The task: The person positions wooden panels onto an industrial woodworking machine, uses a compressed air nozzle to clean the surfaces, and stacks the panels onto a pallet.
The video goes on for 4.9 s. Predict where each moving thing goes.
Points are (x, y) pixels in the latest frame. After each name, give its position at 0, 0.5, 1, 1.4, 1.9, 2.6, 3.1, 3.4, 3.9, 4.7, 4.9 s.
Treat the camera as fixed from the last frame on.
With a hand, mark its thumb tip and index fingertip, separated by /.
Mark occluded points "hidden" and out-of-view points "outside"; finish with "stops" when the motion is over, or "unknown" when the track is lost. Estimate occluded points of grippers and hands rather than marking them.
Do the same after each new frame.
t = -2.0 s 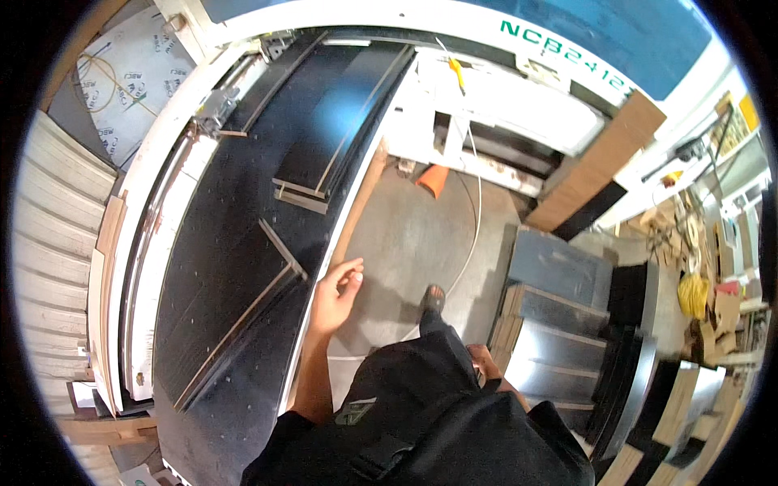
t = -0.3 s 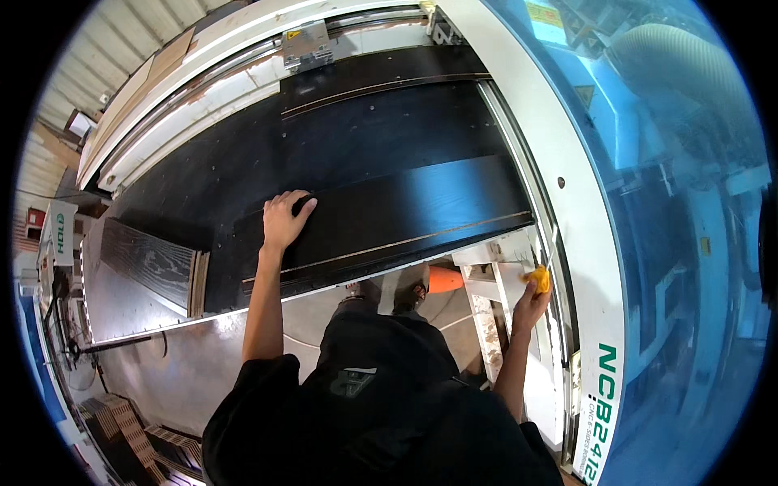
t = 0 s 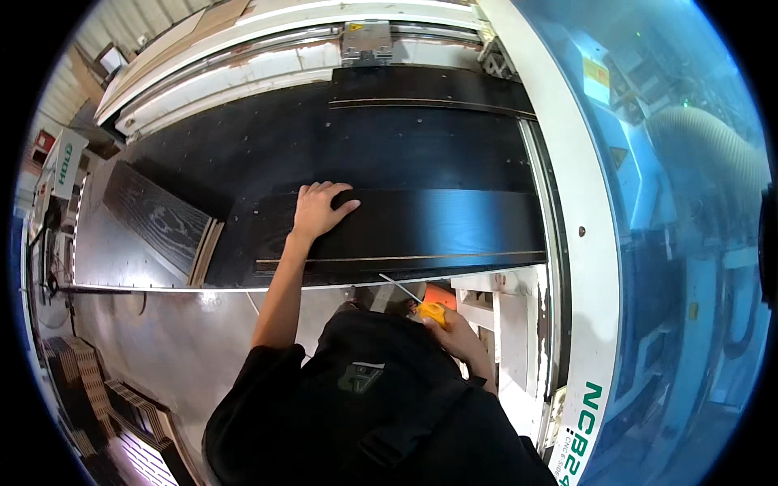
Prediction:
yellow air blow gun: (430, 312) (399, 284) (488, 214) (481, 219) (470, 216) (538, 322) (531, 327) stops
narrow black wood panel: (432, 89) (432, 89) (432, 89) (436, 91) (437, 110) (377, 142) (366, 140) (369, 137) (349, 152) (229, 220) (179, 227)
narrow black wood panel: (407, 226) (380, 224) (341, 226) stops
left hand: (356, 203)/(346, 190) (302, 186)/(301, 186) (316, 180)/(313, 175) (418, 106)/(417, 87) (436, 123)/(430, 100) (350, 163)/(350, 134) (264, 165)/(250, 153) (264, 162)/(257, 160) (238, 164)/(224, 166) (206, 228)/(182, 227) (187, 239)/(166, 241)
right hand: (427, 319)/(430, 307) (420, 297)/(421, 289) (488, 234)/(498, 234) (463, 236)/(466, 236) (462, 228)/(465, 228) (532, 320)/(540, 323) (505, 197)/(517, 187) (484, 155)/(499, 147) (487, 146)/(496, 159) (304, 254)/(302, 246) (310, 261)/(304, 253)

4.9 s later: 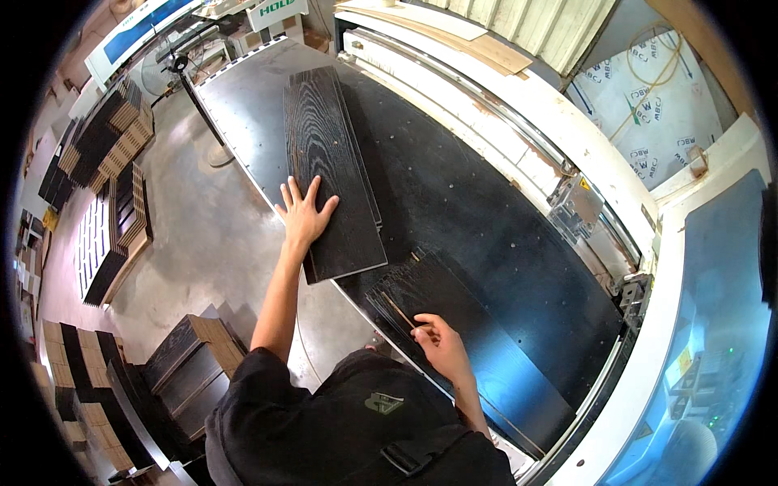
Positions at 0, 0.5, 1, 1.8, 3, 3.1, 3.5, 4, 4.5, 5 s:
narrow black wood panel: (334, 176) (338, 158) (316, 144) (309, 151) stops
narrow black wood panel: (477, 346) (477, 346) (507, 370) (564, 288) (588, 284) (587, 283) (585, 283) (585, 283) (585, 282) (605, 305)
left hand: (339, 201)/(318, 178) (335, 166)/(319, 147) (349, 179)/(341, 155) (491, 252)/(504, 229) (535, 258)/(542, 230) (535, 258)/(538, 225) (535, 259)/(532, 225) (535, 259)/(533, 224) (534, 257)/(531, 222) (485, 297)/(503, 263)
right hand: (420, 331)/(418, 319) (461, 350)/(463, 339) (463, 401)/(479, 384) (557, 320)/(570, 310) (582, 319)/(605, 331) (583, 318)/(606, 331) (583, 320)/(606, 332) (583, 318)/(606, 331) (583, 316)/(605, 329) (604, 327)/(602, 331)

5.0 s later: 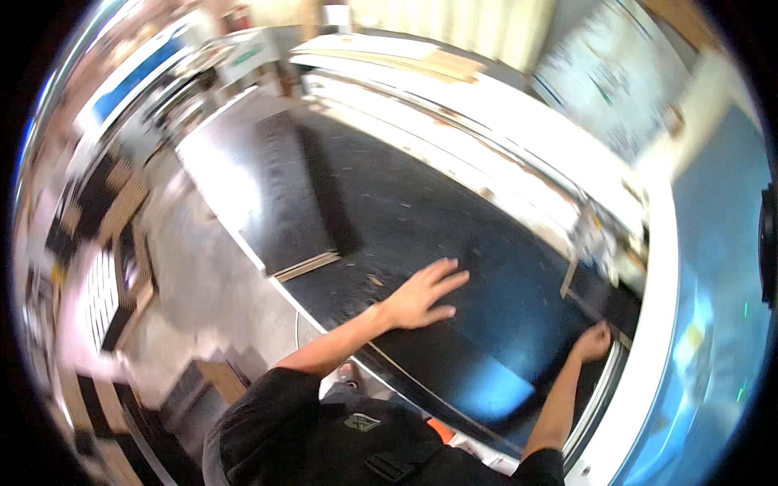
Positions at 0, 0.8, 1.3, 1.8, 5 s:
left hand: (451, 309)/(463, 271) (194, 328)/(183, 313) (229, 377)/(234, 382) (195, 328)/(201, 330) unknown
right hand: (604, 321)/(604, 326) (222, 317)/(216, 310) (149, 260)/(145, 259) (122, 224)/(121, 224) unknown

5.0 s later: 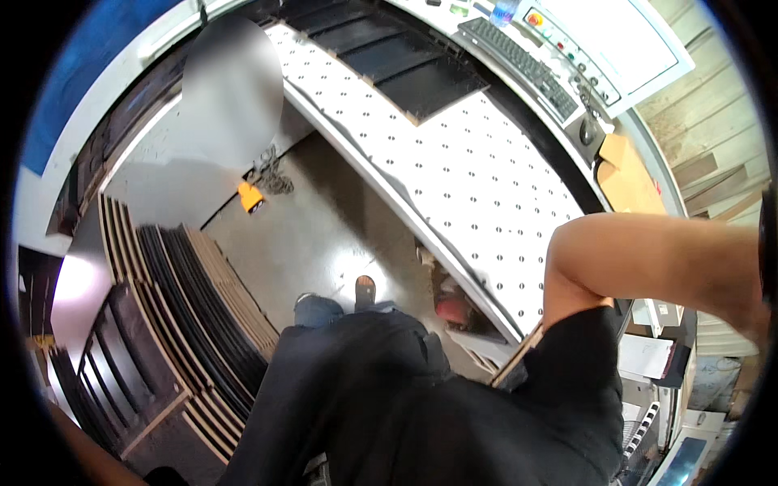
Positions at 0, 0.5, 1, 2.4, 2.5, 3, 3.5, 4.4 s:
black air blow gun with coiled hose: hidden (199, 22) (199, 22) (310, 122) (318, 127) (330, 134) (300, 78) (345, 102)
wide black wood panel with cross strips: (383, 55) (383, 55) (383, 55) (383, 55) (383, 55) (383, 55) (382, 61) (379, 98)

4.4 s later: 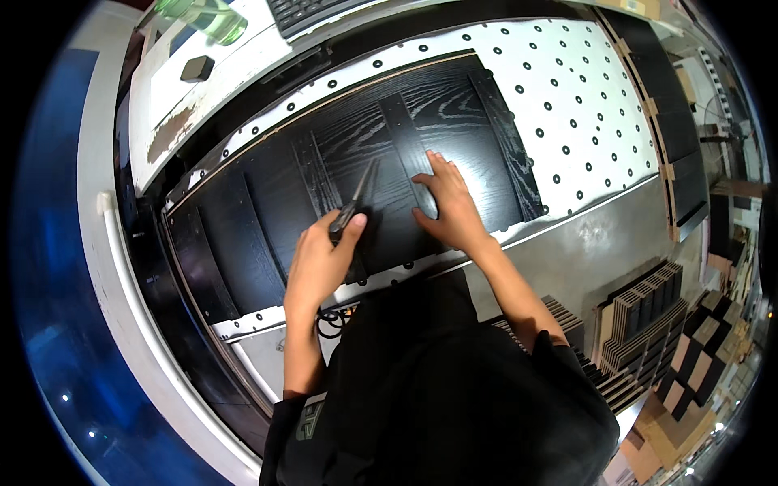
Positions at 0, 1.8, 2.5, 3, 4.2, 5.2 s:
black air blow gun with coiled hose: (343, 221) (312, 337) (294, 260) (282, 345) (312, 332) (345, 307)
wide black wood panel with cross strips: (365, 182) (330, 190) stops
left hand: (363, 218)/(350, 236) (301, 349)/(308, 348) (268, 279)/(276, 276) (263, 351)/(275, 349) (300, 343)/(311, 345) (348, 323)/(349, 315)
right hand: (417, 208)/(416, 179) (364, 188)/(365, 192) (367, 182)/(369, 186) (368, 180)/(370, 185) (367, 181)/(370, 185) (357, 197)/(367, 212)

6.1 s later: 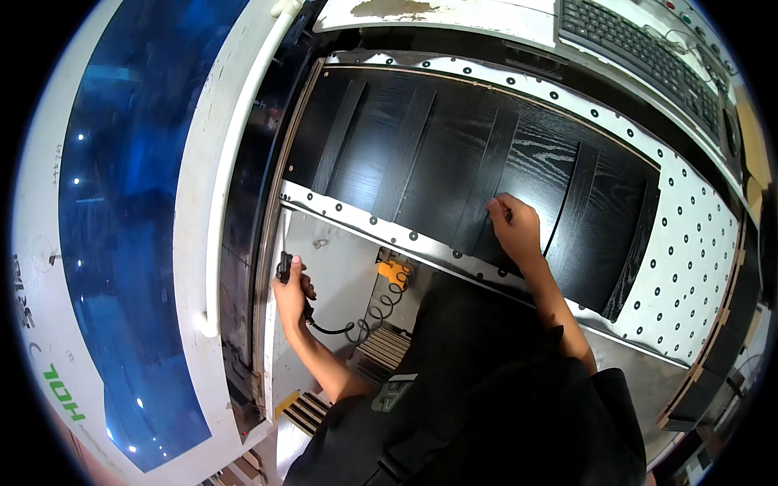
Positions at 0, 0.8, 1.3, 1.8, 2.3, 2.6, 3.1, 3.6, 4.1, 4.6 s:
black air blow gun with coiled hose: (284, 267) (196, 274) (208, 273) (208, 273) (208, 273) (208, 273) (208, 273) hidden hidden hidden
wide black wood panel with cross strips: (474, 176) (474, 176) (486, 166) (494, 193) (513, 217) (506, 220) (506, 204) (524, 229) (551, 225) (633, 324)
left hand: (297, 255)/(303, 270) (196, 257)/(194, 262) (293, 168)/(280, 155) (347, 168)/(347, 158) (372, 195)/(381, 185) (372, 193)/(379, 183) (377, 195)/(384, 184) (402, 199)/(377, 183) (396, 202)/(370, 193) (635, 263)/(632, 236)
right hand: (491, 201)/(496, 212) (602, 219)/(605, 211) (625, 253)/(647, 257) (636, 309)/(652, 316) (656, 337)/(667, 352) (656, 335)/(668, 351) (660, 330)/(672, 347) (642, 343)/(647, 348) (664, 344)/(650, 351) (636, 468)/(621, 467)

